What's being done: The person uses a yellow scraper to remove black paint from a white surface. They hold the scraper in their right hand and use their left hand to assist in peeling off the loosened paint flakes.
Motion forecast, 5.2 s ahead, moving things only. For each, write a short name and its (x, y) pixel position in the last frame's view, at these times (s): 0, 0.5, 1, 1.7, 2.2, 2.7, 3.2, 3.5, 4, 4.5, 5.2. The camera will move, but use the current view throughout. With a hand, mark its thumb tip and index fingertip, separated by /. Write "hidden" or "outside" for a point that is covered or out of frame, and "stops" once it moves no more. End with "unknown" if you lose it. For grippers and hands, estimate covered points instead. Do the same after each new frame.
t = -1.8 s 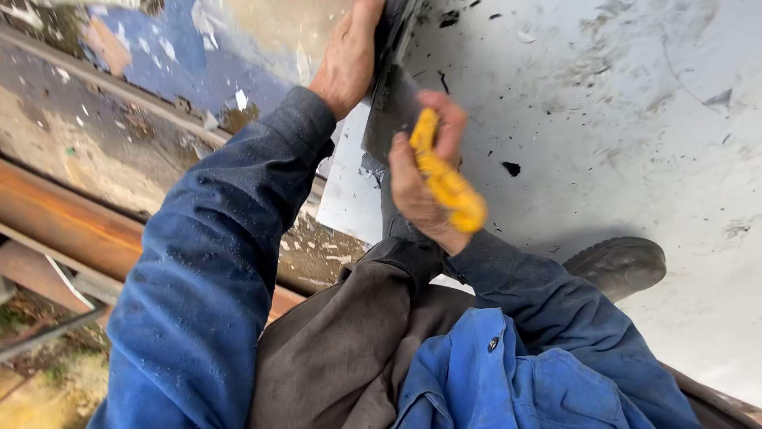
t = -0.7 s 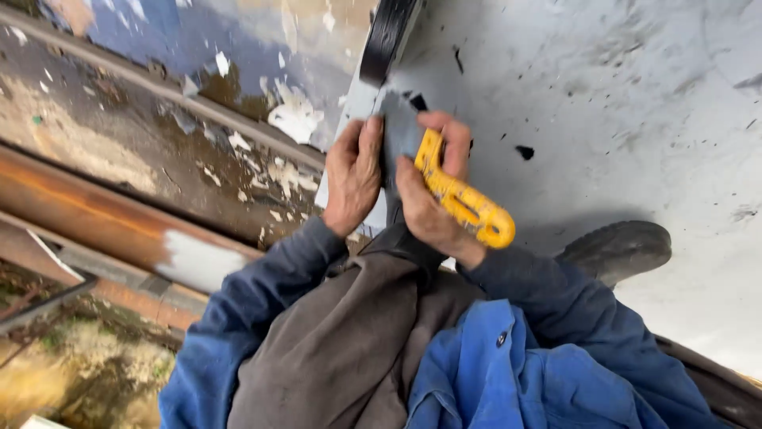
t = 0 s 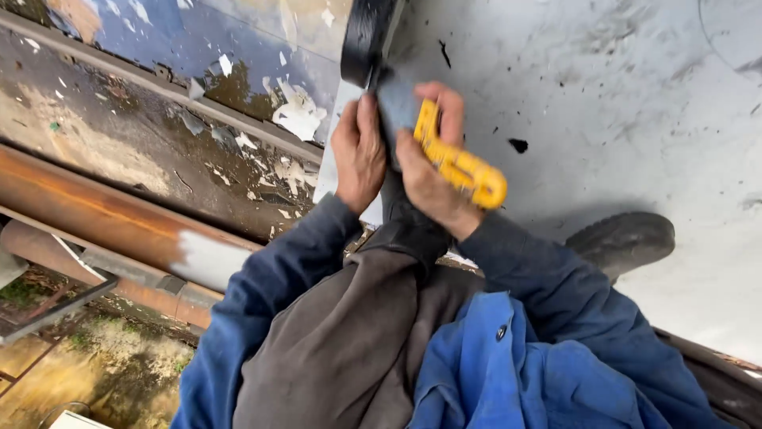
yellow-handled metal scraper: (427, 142) (410, 163) (408, 174) (409, 151) (413, 149) (417, 122) (428, 109) (443, 84) (425, 125) (427, 115) (424, 127)
left hand: (364, 117)/(373, 135) (358, 117)/(372, 130) (373, 129)/(379, 120) (373, 115)/(384, 116) (374, 122)/(381, 111) (377, 100)/(384, 94) (388, 100)/(391, 88) (386, 109)/(388, 95) (379, 106)/(389, 113) (384, 96)/(393, 96) (384, 98)/(395, 94)
right hand: (406, 135)/(423, 95) (392, 159)/(405, 120) (390, 170)/(398, 123) (395, 150)/(398, 103) (397, 146)/(402, 102) (401, 117)/(408, 77) (406, 109)/(406, 85) (417, 88)/(414, 81) (406, 120)/(419, 75) (408, 112)/(423, 73) (409, 126)/(414, 82)

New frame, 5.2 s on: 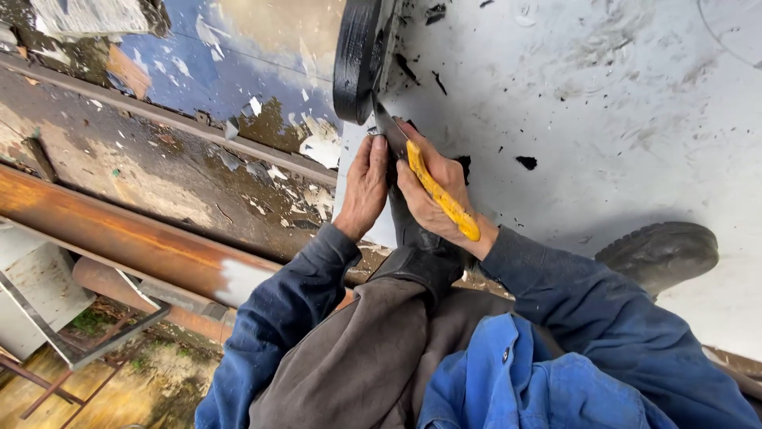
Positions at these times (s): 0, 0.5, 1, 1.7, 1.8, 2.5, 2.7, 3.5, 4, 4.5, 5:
yellow-handled metal scraper: (418, 164) (415, 149) (420, 137) (418, 166) (420, 163) (416, 154) (420, 140) (416, 133) (415, 134) (419, 127) (420, 126)
left hand: (380, 138)/(393, 131) (379, 132)/(397, 129) (382, 127)/(388, 113) (383, 135)/(392, 133) (387, 145)/(395, 142) (386, 128)/(391, 122) (391, 135)/(385, 124) (386, 126)/(386, 111) (387, 132)/(386, 114) (382, 127)/(382, 112) (371, 106)/(366, 89)
right hand: (403, 165)/(404, 124) (402, 150)/(401, 106) (404, 131)/(405, 85) (403, 162)/(404, 121) (407, 160)/(403, 121) (399, 147)/(399, 116) (398, 128)/(409, 86) (400, 127)/(409, 83) (398, 128)/(405, 80) (399, 120)/(420, 74) (405, 120)/(423, 73)

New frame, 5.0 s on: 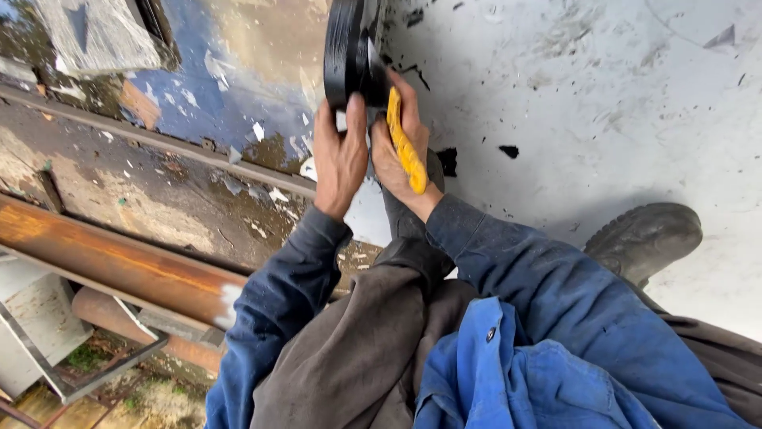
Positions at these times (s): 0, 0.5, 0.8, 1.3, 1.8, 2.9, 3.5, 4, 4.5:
yellow-handled metal scraper: (395, 119) (389, 123) (388, 117) (379, 140) (383, 124) (388, 93) (392, 75) (409, 69) (403, 65)
left hand: (351, 102)/(348, 91) (346, 7)/(342, 3) (341, 23)/(343, 14) (339, 15)/outside (334, 23)/outside (329, 11)/outside (329, 11)/(330, 3) (326, 15)/outside (321, 11)/outside
right hand: (383, 115)/(394, 72) (378, 120)/(385, 76) (378, 121)/(384, 72) (372, 139)/(379, 94) (373, 122)/(377, 76) (373, 97)/(377, 46) (376, 78)/(387, 32) (387, 72)/(390, 40) (379, 73)/(385, 35)

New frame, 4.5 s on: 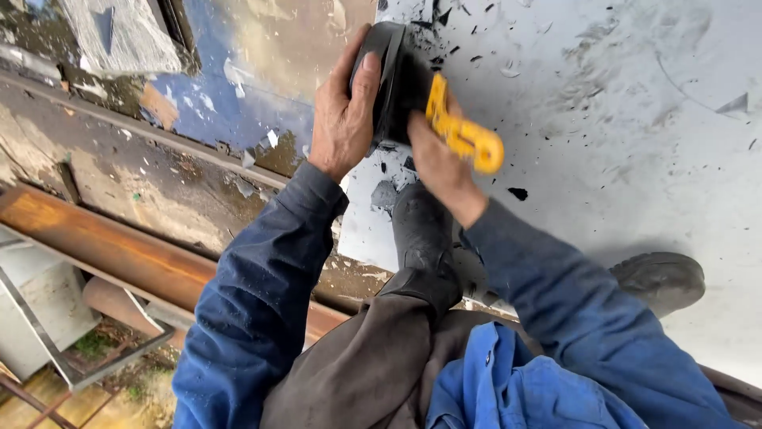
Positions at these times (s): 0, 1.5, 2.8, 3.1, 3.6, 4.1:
yellow-handled metal scraper: (437, 113) (430, 136) (433, 111) (440, 107) (436, 77) (450, 94)
right hand: (413, 118)/(422, 85) (411, 143)/(409, 121) (414, 125)/(412, 104) (419, 113)/(419, 117) (423, 96)/(424, 91) (431, 87)/(428, 74)

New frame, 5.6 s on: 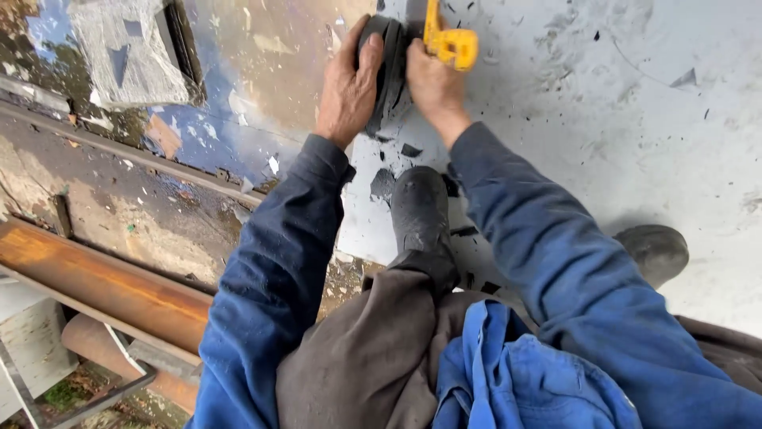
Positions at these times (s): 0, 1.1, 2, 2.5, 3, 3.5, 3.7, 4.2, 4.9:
yellow-handled metal scraper: (432, 32) (453, 47) (448, 42) outside (453, 15) (455, 12) (456, 37) (442, 8) (425, 94)
left hand: (376, 41)/(366, 14) (374, 33)/(365, 8) (368, 42)/(356, 10) (368, 24)/outside (367, 25)/outside (361, 28)/outside (361, 28)/outside (362, 28)/outside (359, 45)/(352, 21)
right hand: (416, 42)/(422, 34) (422, 44)/(431, 22) (424, 43)/(423, 21) (429, 30)/(424, 0) (432, 17)/outside (428, 33)/(429, 6) (432, 36)/(428, 7) (427, 26)/outside (405, 100)/(398, 70)

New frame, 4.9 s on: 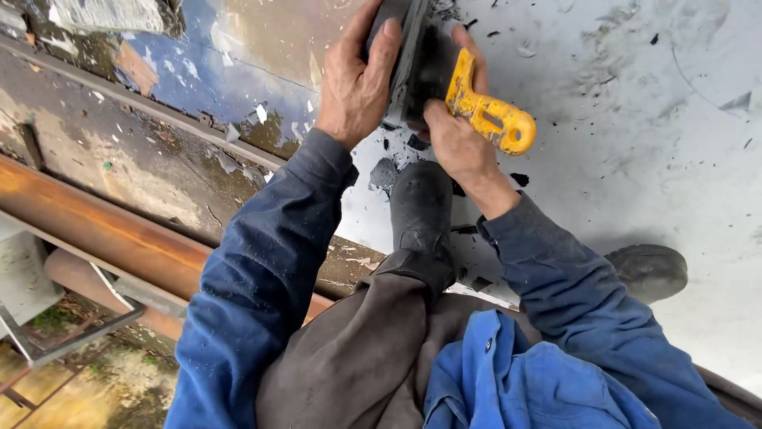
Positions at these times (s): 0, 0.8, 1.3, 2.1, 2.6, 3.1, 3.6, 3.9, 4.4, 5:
yellow-handled metal scraper: (462, 98) (453, 92) (441, 79) (424, 58) (433, 87) (456, 76) (482, 63) (457, 88) (441, 92) (441, 135)
left hand: (391, 29)/outside (386, 52)/(394, 38) (388, 56)/(400, 36) (387, 41)/(397, 26) (394, 54)/(398, 38) (386, 54)/(397, 41) (379, 49)/(388, 15) (383, 53)/(389, 21) (382, 52)/(385, 27) (384, 54)/(393, 23)
right hand: (436, 100)/(435, 67) (450, 61)/(443, 60) unknown

